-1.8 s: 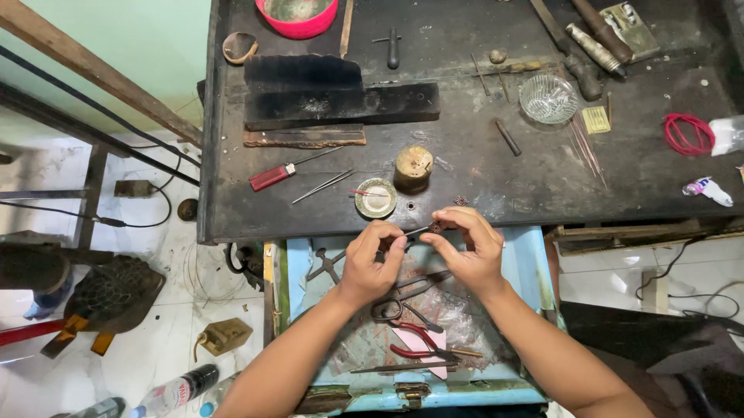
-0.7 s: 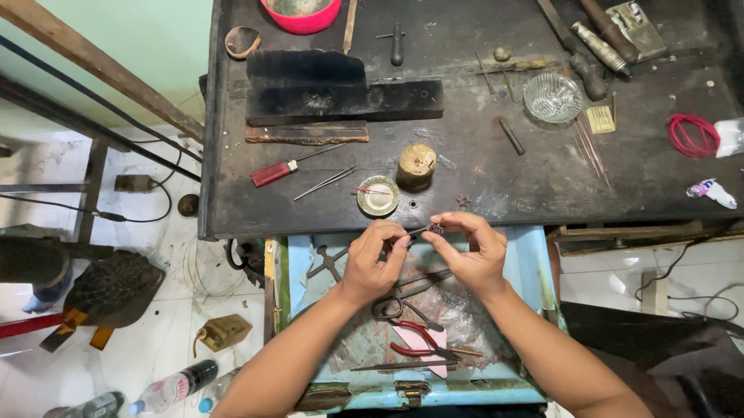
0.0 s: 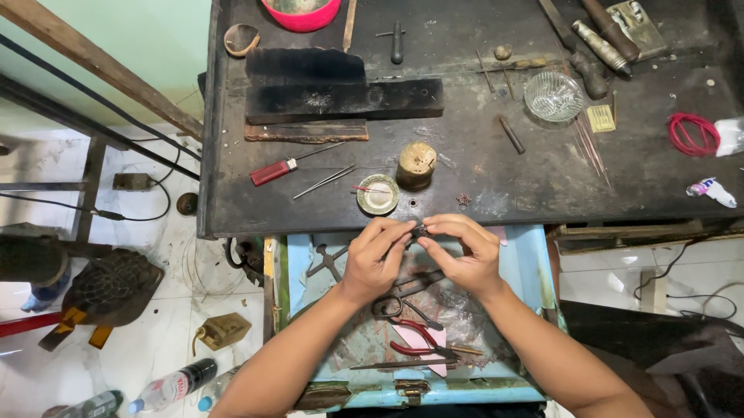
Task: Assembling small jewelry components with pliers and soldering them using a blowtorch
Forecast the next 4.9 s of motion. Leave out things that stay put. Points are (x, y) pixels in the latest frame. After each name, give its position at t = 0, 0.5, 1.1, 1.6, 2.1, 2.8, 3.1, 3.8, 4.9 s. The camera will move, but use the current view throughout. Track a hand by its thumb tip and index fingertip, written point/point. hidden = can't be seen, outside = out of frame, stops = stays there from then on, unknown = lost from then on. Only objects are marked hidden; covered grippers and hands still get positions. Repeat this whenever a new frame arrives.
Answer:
small copper flower piece: (464, 199) (464, 199) (464, 199) (464, 199) (464, 199) (464, 199) (464, 199) (464, 199) (427, 231)
right hand: (419, 236)/(428, 231) (421, 235)/(432, 230) (421, 236)/(433, 230) (423, 237)/(433, 226) (422, 238)/(429, 226) (425, 238)/(433, 222) (426, 238)/(431, 223) (425, 243)/(429, 229) (436, 229)/(432, 224)

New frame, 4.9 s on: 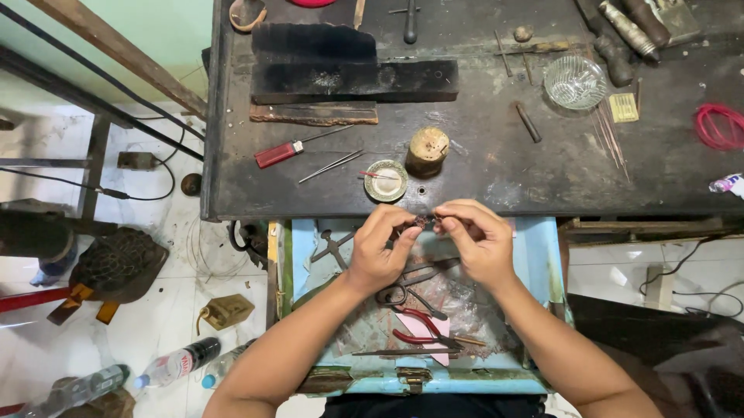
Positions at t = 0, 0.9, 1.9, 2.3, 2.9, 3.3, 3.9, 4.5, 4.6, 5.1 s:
small copper filigree ornament: (420, 221) (417, 222) (421, 226) (426, 226) (427, 228) (427, 227) (424, 230) (426, 236) stops
small copper flower piece: (435, 219) (435, 227) (429, 226) (431, 228) (431, 228) (430, 228) (428, 230) (428, 236) stops
left hand: (416, 224)/(415, 218) (411, 226)/(410, 230) (415, 229)/(417, 232) (413, 226)/(420, 221) (419, 231)/(423, 220) (417, 231)/(420, 220) (420, 231)/(417, 221) (423, 237)/(420, 230) stops
right hand: (444, 217)/(440, 212) (436, 232)/(444, 220) (430, 237)/(436, 219) (432, 233)/(437, 222) (429, 234)/(434, 224) (431, 234)/(435, 225) (428, 236)/(434, 228) (427, 239)/(431, 235) stops

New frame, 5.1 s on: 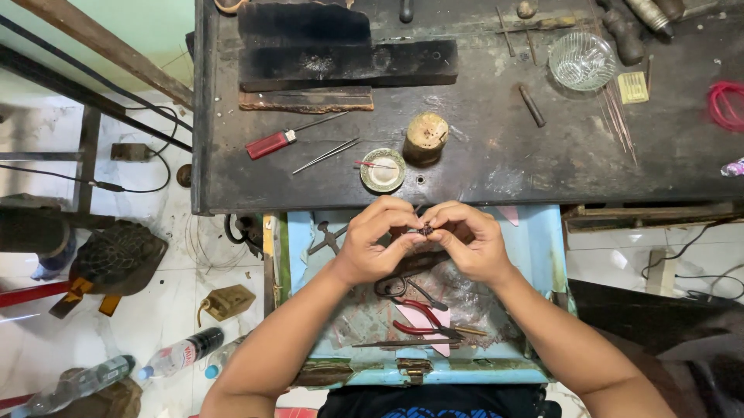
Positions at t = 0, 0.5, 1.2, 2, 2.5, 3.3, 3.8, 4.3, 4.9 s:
small copper filigree ornament: (425, 230) (424, 232) (425, 219) (424, 220) (424, 220) (424, 217) (421, 213) stops
small copper flower piece: (428, 230) (427, 232) (429, 219) (428, 220) (438, 220) (439, 217) (440, 212) stops
left hand: (424, 232)/(421, 226) (423, 233)/(422, 230) (420, 221)/(412, 208) (421, 223)/(416, 213) (418, 223)/(419, 216) (416, 218)/(417, 213) (411, 213)/(412, 209) stops
right hand: (429, 230)/(433, 227) (424, 232)/(430, 230) (431, 224)/(441, 209) (428, 225)/(435, 215) (432, 226)/(439, 209) (431, 227)/(446, 212) (435, 220)/(444, 201) (436, 220)/(449, 199) (436, 219)/(444, 204)

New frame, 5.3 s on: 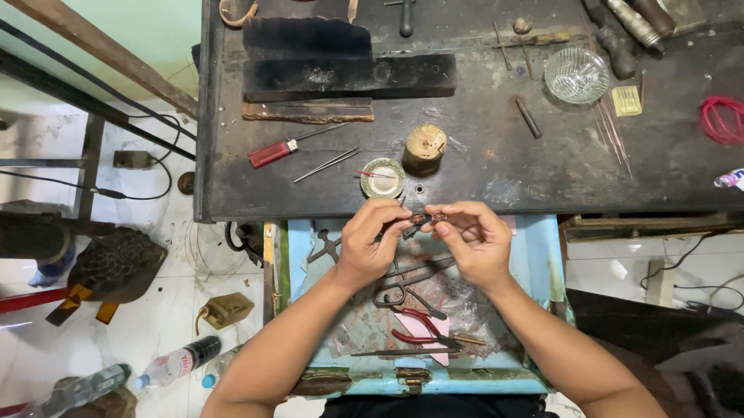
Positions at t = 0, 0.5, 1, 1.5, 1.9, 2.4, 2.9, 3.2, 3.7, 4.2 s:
right hand: (436, 225)/(443, 213) (440, 223)/(445, 212) (452, 216)/(442, 204) (452, 217)/(446, 198) (455, 214)/(451, 205) (440, 220)/(433, 203) (441, 223)/(436, 206) (436, 225)/(438, 206) stops

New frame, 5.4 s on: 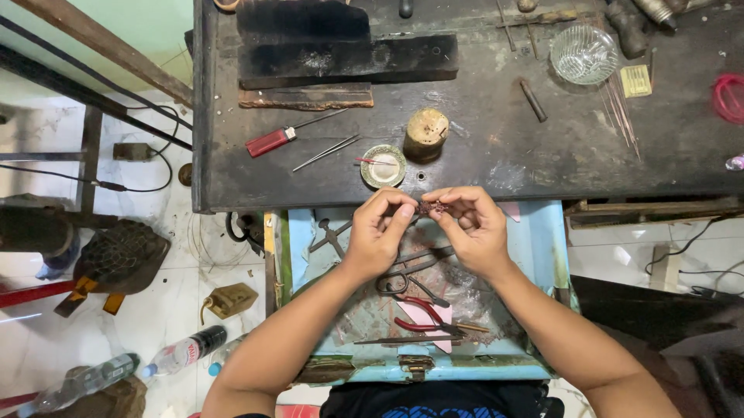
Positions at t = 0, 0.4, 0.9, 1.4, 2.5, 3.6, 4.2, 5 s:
small copper flower piece: (438, 207) (440, 206) (442, 204) (429, 208) (430, 217) stops
left hand: (409, 205)/(414, 206) (418, 214)/(416, 202) (413, 211)/(415, 202) (414, 211)/(415, 204) (420, 218)/(424, 216) (418, 212)/(428, 207) (414, 211)/(426, 205) (426, 225)/(425, 213)
right hand: (431, 212)/(442, 201) (434, 210)/(445, 199) (437, 209)/(448, 198) (428, 214)/(432, 199) (429, 219)/(431, 217) (426, 222)/(440, 218) (422, 225)/(445, 216) (433, 223)/(439, 216)

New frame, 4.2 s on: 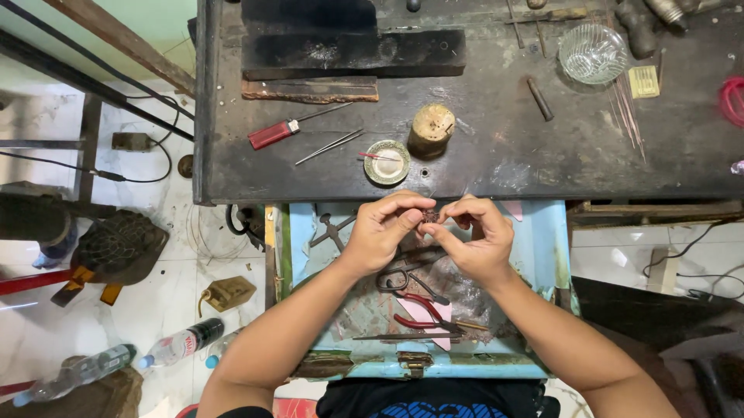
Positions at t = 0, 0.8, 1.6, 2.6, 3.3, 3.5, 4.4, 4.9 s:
small copper filigree ornament: (429, 215) (431, 218) (431, 229) (433, 239) (434, 240) (434, 239) (435, 237) (438, 226)
small copper flower piece: (432, 215) (433, 218) (434, 229) hidden hidden hidden hidden (445, 225)
thin dark metal tweezers: (418, 207) hidden (418, 216) (419, 232) (421, 233) (422, 232) (422, 229) (404, 214)
left hand: (417, 209)/(429, 203) (430, 223)/(429, 211) (433, 235)/(429, 224) (436, 248)/(435, 244) (435, 246)/(433, 242) (435, 245)/(436, 243) (434, 243)/(435, 237) (433, 234)/(415, 212)
right hand: (425, 223)/(448, 215) (436, 221)/(443, 215) (435, 229)/(439, 224) (432, 242)/(437, 244) (433, 242)/(437, 244) (433, 241)/(436, 245) (437, 238)/(438, 238) (448, 231)/(460, 214)

